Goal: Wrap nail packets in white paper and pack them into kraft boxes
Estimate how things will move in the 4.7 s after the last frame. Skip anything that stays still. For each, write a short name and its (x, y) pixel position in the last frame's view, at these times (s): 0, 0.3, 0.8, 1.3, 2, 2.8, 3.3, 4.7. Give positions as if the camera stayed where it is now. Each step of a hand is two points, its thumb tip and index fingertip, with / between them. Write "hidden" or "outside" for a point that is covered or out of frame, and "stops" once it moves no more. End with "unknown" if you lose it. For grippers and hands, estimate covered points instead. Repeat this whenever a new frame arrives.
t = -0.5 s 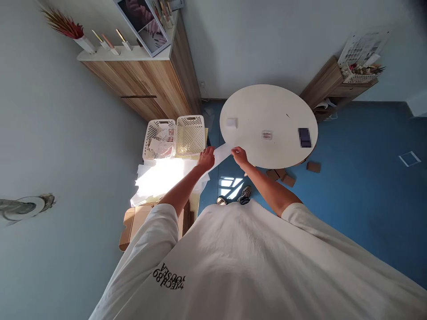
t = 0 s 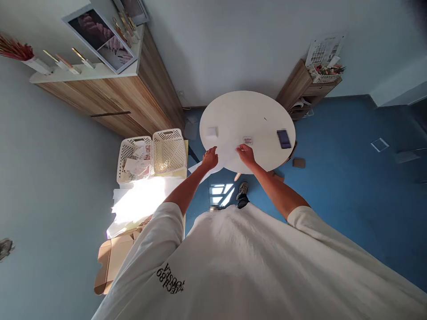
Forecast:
white wrapping paper sheet: (223, 157) (237, 147) (255, 126) (259, 110) (248, 127) (257, 131) (251, 135) (247, 130)
left hand: (215, 156)/(217, 147) (233, 142)/(235, 131) (249, 116)/(252, 115) (252, 109)/(258, 105) (241, 144)/(246, 143) (242, 147)/(247, 144) (242, 147)/(244, 138) (246, 151)/(248, 142)
right hand: (237, 149)/(237, 151) (251, 135)/(250, 137) (265, 120)/(266, 120) (271, 111)/(268, 110) (261, 145)/(254, 146) (266, 157)/(259, 154) (265, 158)/(261, 153) (258, 155)/(254, 157)

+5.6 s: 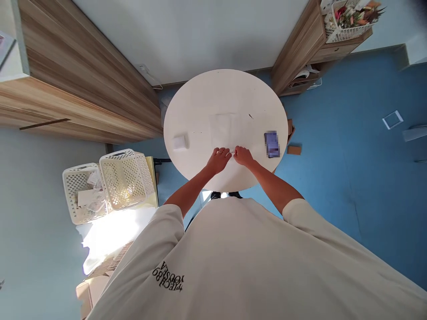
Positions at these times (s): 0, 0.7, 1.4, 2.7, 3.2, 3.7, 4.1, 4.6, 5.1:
white wrapping paper sheet: (224, 133) (226, 134) (221, 152) (221, 147) (220, 146) (219, 147) (217, 148) (216, 148) (221, 145)
left hand: (228, 162)/(231, 157) (227, 162)/(230, 154) (222, 178)/(225, 171) (223, 169)/(229, 157) (225, 166)/(229, 154) (219, 170)/(226, 160) (215, 170)/(220, 160) (213, 164)/(209, 163) (220, 164)/(217, 158)
right hand: (237, 154)/(235, 154) (238, 160)/(233, 155) (232, 176)/(228, 173) (233, 158)/(237, 152) (234, 160)/(237, 158) (231, 162)/(230, 157) (227, 161)/(224, 158) stops

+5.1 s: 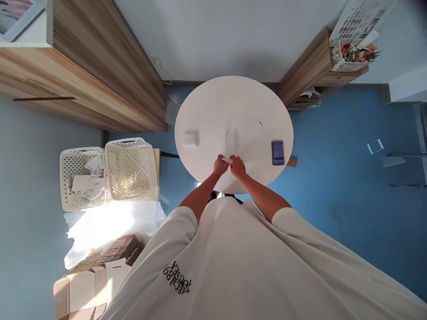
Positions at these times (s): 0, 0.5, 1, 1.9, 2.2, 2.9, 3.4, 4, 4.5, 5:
white wrapping paper sheet: (230, 147) (232, 147) (232, 150) (231, 157) (231, 158) (230, 152) (230, 150) (217, 144) (203, 136) (204, 136)
left hand: (227, 165)/(225, 160) (229, 163)/(230, 158) (225, 167)/(231, 160) (225, 179)/(231, 169) (226, 176)/(230, 168) (224, 169)/(229, 158) (226, 174)/(230, 161) (209, 165)/(215, 154) (194, 158)/(201, 145) (195, 156)/(200, 144)
right hand: (232, 165)/(231, 159) (236, 166)/(231, 158) (238, 172)/(231, 164) (237, 177)/(230, 174) (237, 175)/(230, 171) (235, 157)/(231, 153) (234, 166)/(231, 157) (220, 157)/(217, 149) (209, 148)/(206, 141) (211, 152)/(210, 143)

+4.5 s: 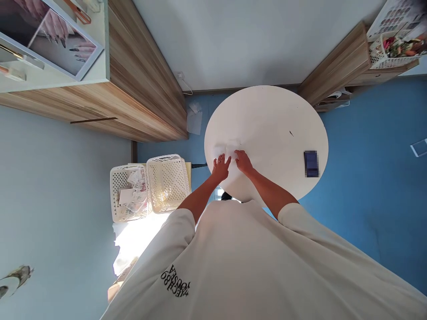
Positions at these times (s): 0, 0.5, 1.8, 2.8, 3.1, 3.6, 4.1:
kraft cardboard box: (134, 293) (134, 293) (134, 293) (134, 293) (140, 299) (184, 276) (251, 237)
left hand: (224, 170)/(230, 157) (226, 169)/(230, 156) (237, 253)/(234, 239) (169, 294)/(172, 284) (166, 302)/(167, 288) (192, 303)/(195, 290) (249, 264)/(253, 250)
right hand: (238, 160)/(234, 152) (241, 164)/(239, 155) (252, 243)/(245, 234) (200, 290)/(194, 279) (199, 291)/(191, 280) (202, 292)/(193, 282) (265, 251)/(261, 235)

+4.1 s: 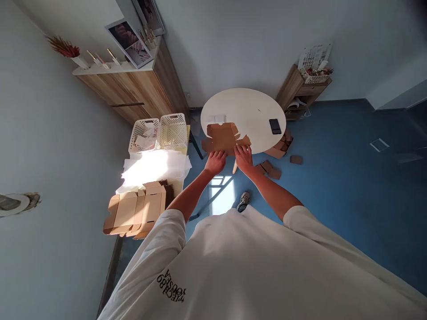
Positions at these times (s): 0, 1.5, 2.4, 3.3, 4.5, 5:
kraft cardboard box: (225, 140) (241, 128) stops
left hand: (224, 160)/(227, 154) (233, 145)/(237, 140) (240, 140)/(241, 135) (240, 139)/(241, 134) (229, 134)/(229, 128) (232, 132)/(233, 131)
right hand: (237, 155)/(233, 146) (247, 144)/(247, 139) (246, 123)/(243, 121) (243, 124)/(242, 119) (244, 139)/(242, 126) (243, 138)/(242, 125)

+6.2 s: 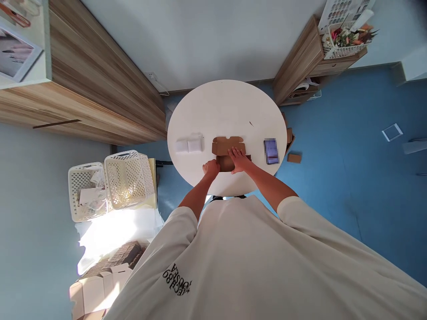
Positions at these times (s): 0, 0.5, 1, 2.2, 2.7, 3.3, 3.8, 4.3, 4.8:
left hand: (217, 165)/(217, 166) (224, 171)/(224, 157) (223, 172)/(226, 155) (223, 172)/(226, 155) (226, 173)/(227, 154) (224, 173)/(227, 154) (225, 173)/(227, 155) (223, 170)/(225, 156) (196, 148)/(197, 138)
right hand: (230, 174)/(229, 150) (230, 174)/(228, 150) (245, 169)/(248, 155) (246, 167)/(242, 160) (239, 162)/(239, 161) (239, 162)/(240, 163) (238, 163)/(239, 158) (235, 170)/(234, 155) (235, 170)/(234, 154)

